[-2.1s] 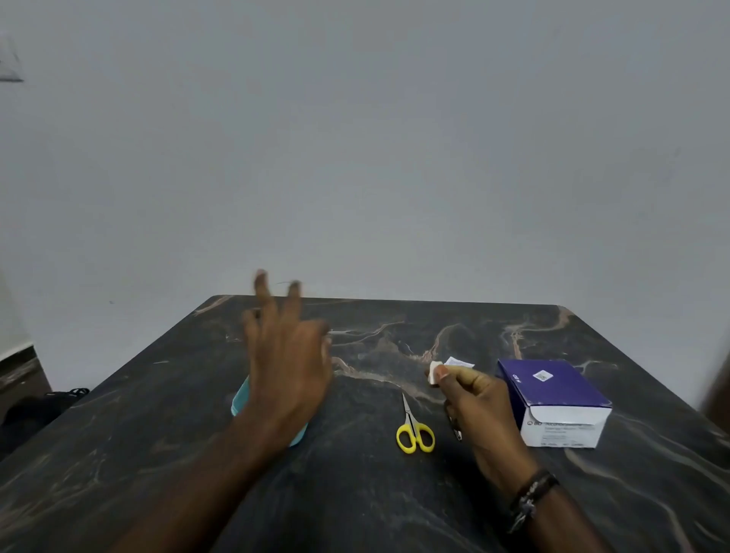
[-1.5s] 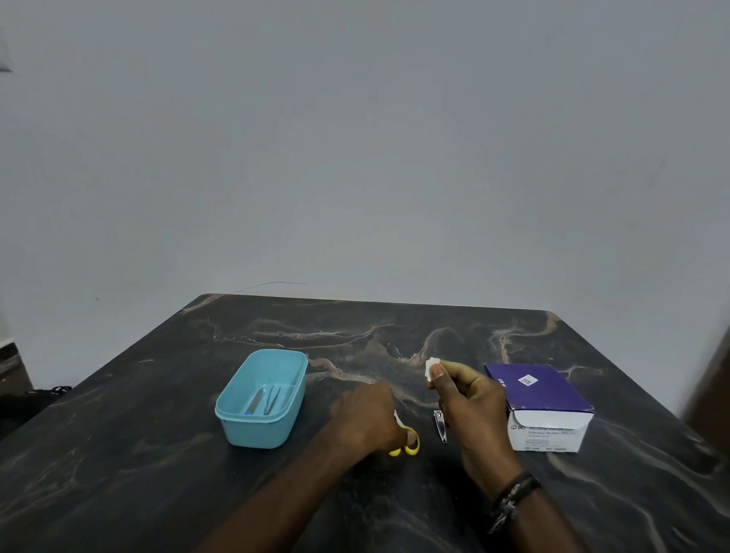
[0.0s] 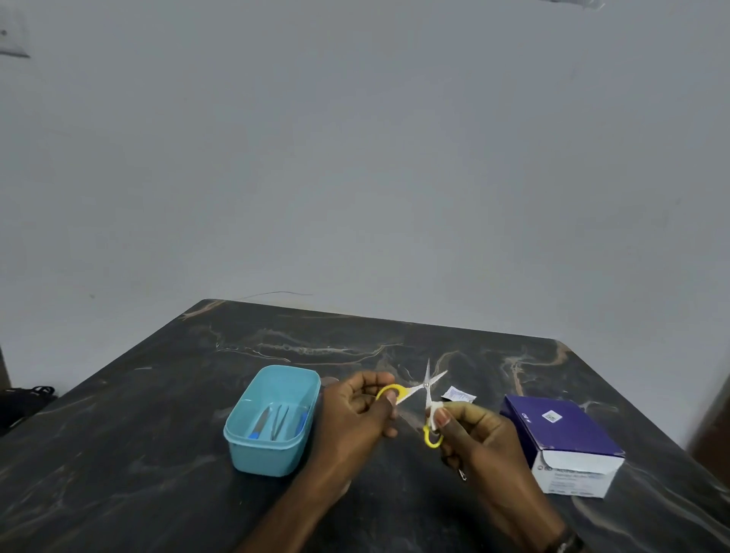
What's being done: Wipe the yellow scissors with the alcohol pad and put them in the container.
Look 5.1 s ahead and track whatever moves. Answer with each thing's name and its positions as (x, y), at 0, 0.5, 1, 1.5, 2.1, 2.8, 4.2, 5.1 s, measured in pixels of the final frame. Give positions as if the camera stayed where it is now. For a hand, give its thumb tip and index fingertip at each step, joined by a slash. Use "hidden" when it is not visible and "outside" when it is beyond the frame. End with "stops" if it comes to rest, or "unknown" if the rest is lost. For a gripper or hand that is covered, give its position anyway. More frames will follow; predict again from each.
yellow-handled scissors: (422, 392) (407, 396) (383, 392) (412, 419) (410, 421) (410, 429) stops
white alcohol pad: (435, 413) (421, 425) (437, 407) (442, 404) (447, 405) (427, 415) (425, 418) (422, 421)
left hand: (394, 393)/(392, 379) (396, 395)/(391, 376) (381, 382)/(377, 370) (413, 410)/(412, 399) (411, 411)/(409, 401) (413, 419)/(414, 412) stops
right hand: (433, 412)/(424, 418) (418, 422)/(410, 431) (439, 408)/(428, 411) (444, 406)/(431, 401) (444, 408)/(437, 400) (424, 419)/(416, 416) (422, 421)/(414, 419) (419, 420)/(408, 425)

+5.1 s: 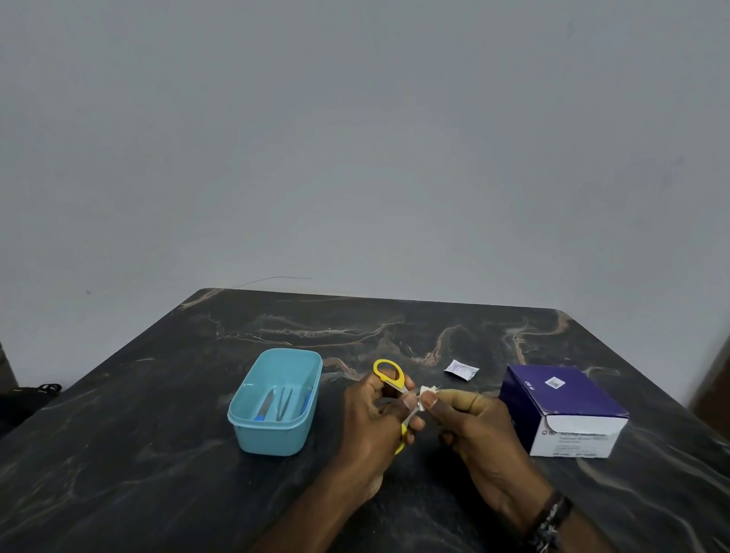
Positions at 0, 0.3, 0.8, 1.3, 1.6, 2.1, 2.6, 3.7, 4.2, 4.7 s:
yellow-handled scissors: (412, 401) (404, 400) (408, 405) (410, 410) (407, 407) (408, 410) (409, 411) (415, 422) (419, 427) (417, 427)
white alcohol pad: (425, 395) (455, 381) (432, 403) (419, 420) (420, 422) (417, 419) (419, 420) (424, 408) (421, 411) (417, 410)
left hand: (416, 395)/(415, 389) (404, 390)/(406, 383) (405, 393)/(408, 384) (410, 397)/(412, 388) (407, 395)/(410, 386) (409, 399)/(413, 389) (409, 400)/(414, 390) (411, 404)/(422, 393) (414, 399)/(429, 393) (418, 396)/(431, 385)
right hand: (423, 394)/(412, 399) (456, 378)/(448, 384) (430, 401)/(427, 410) (416, 414)/(408, 424) (418, 416)/(412, 428) (417, 416)/(410, 427) (416, 414)/(409, 425) (424, 404)/(417, 413) (422, 399)/(409, 416) (413, 405)/(407, 420)

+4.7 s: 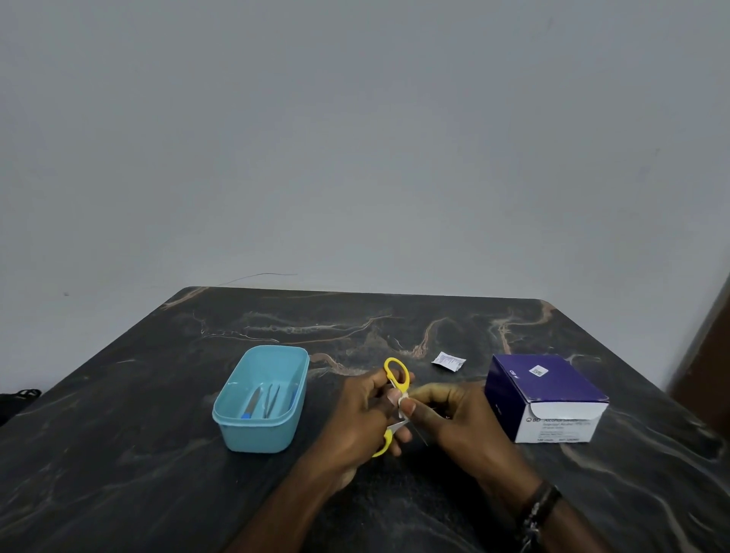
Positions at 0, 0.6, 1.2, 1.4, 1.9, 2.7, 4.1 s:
yellow-handled scissors: (404, 418) (404, 426) (403, 426) (404, 425) (402, 425) (407, 423) (434, 381)
white alcohol pad: (403, 401) (398, 410) (399, 407) (398, 405) (398, 406) (406, 401) (463, 355)
left hand: (404, 388)/(417, 376) (393, 368)/(410, 367) (392, 367)/(406, 381) (394, 367)/(408, 379) (393, 367)/(407, 378) (397, 368)/(411, 379) (436, 400)/(410, 372)
right hand: (399, 397)/(393, 412) (396, 405)/(394, 426) (398, 403)/(394, 423) (398, 398)/(395, 418) (398, 403)/(396, 423) (406, 392)/(401, 409) (464, 352)/(448, 361)

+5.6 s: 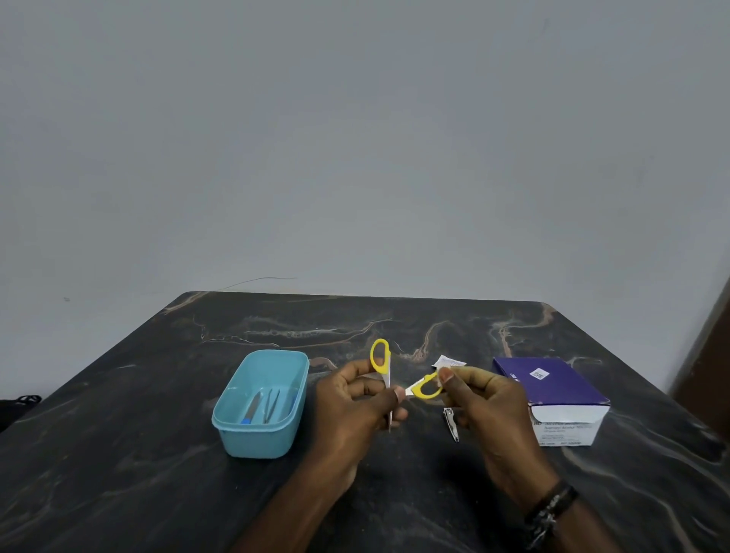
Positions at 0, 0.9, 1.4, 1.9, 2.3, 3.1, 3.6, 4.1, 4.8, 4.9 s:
yellow-handled scissors: (395, 388) (365, 369) (373, 370) (369, 369) (371, 371) (393, 392) (404, 402) (409, 393) (415, 400) (415, 401)
white alcohol pad: (440, 375) (418, 390) (408, 390) (414, 391) (419, 387) (398, 407) (404, 399) (409, 392) (416, 387) (416, 387)
left hand: (402, 389)/(386, 366) (366, 359)/(366, 358) (377, 363)/(373, 364) (371, 363)/(369, 362) (376, 361)/(368, 359) (397, 380)/(395, 385) (407, 390)/(406, 398) (402, 389)/(410, 378) (409, 391)/(417, 377) (409, 392)/(416, 376)
right hand: (441, 367)/(432, 375) (417, 384)/(410, 397) (408, 387)/(400, 401) (415, 386)/(407, 396) (418, 384)/(409, 391) (392, 408)/(388, 419) (397, 406)/(397, 426) (411, 390)/(397, 399) (416, 383)/(405, 390) (417, 383)/(406, 390)

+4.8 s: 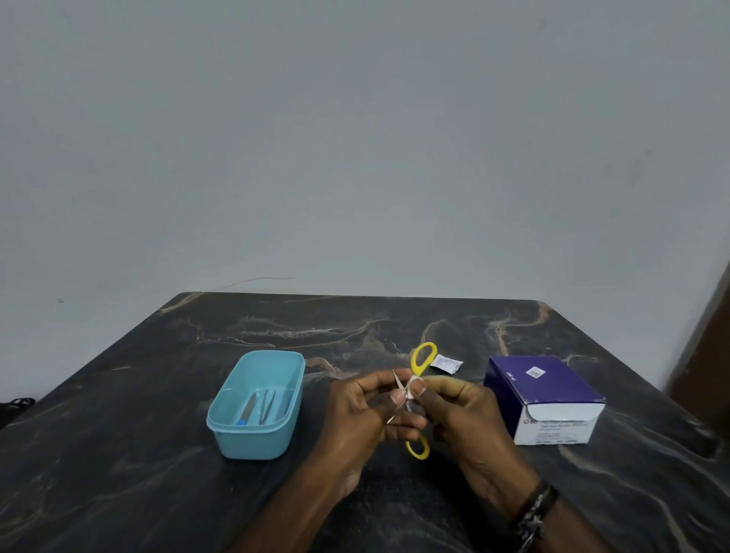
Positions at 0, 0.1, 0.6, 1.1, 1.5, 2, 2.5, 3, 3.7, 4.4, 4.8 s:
yellow-handled scissors: (411, 399) (411, 400) (411, 401) (410, 399) (405, 392) (413, 399) (412, 403) (411, 407) (412, 410) (379, 373) (368, 372)
white alcohol pad: (412, 387) (412, 387) (410, 387) (408, 395) (408, 382) (420, 380) (419, 377) (422, 374) (435, 364) (420, 383) (406, 394)
left hand: (405, 390)/(413, 376) (405, 391)/(412, 376) (402, 390)/(403, 385) (401, 391)/(402, 386) (396, 385)/(398, 380) (409, 393)/(410, 390) (405, 395)/(408, 391) (404, 397)/(407, 395) (406, 399)/(411, 395) (395, 382)/(389, 369) (383, 371)/(383, 363)
right hand: (412, 383)/(401, 390) (413, 383)/(402, 390) (409, 385)/(401, 393) (411, 387)/(400, 390) (412, 384)/(396, 383) (419, 381)/(406, 382) (418, 382)/(406, 384) (418, 379)/(406, 386) (437, 368)/(427, 370) (419, 382)/(411, 387) (403, 396)/(398, 403)

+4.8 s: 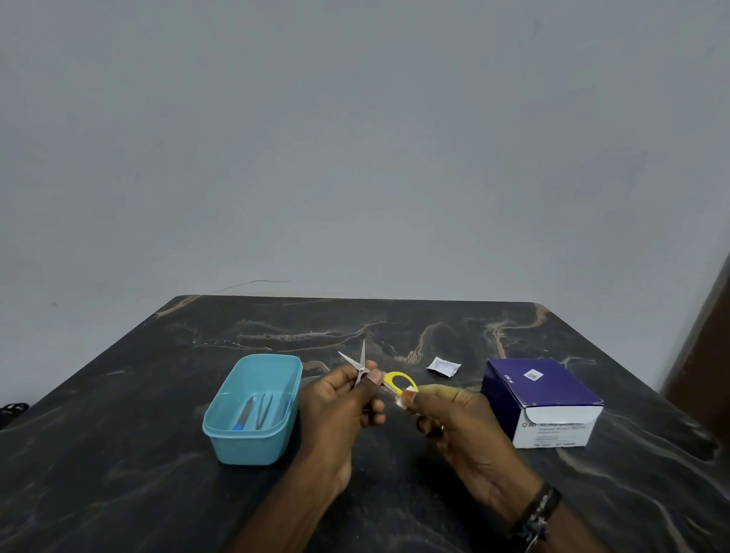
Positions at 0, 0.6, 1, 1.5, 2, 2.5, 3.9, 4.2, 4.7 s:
yellow-handled scissors: (366, 375) (366, 376) (367, 379) (362, 378) (363, 377) (365, 377) (378, 382) (371, 379) (391, 390)
white alcohol pad: (404, 398) (396, 413) (396, 419) (395, 409) (399, 411) (396, 411) (402, 406) (395, 412) (397, 411)
left hand: (381, 375)/(381, 366) (377, 373)/(376, 361) (376, 378)/(382, 370) (373, 377)/(375, 371) (373, 376)/(375, 367) (377, 377)/(378, 366) (388, 382)/(389, 371) (380, 375)/(381, 367) (390, 387)/(407, 392)
right hand: (401, 400)/(396, 407) (398, 402)/(396, 403) (395, 401)/(407, 388) (390, 418)/(402, 395) (397, 415)/(406, 393) (396, 402)/(395, 425) (396, 400)/(397, 425) (389, 409)/(389, 430) (395, 401)/(392, 428)

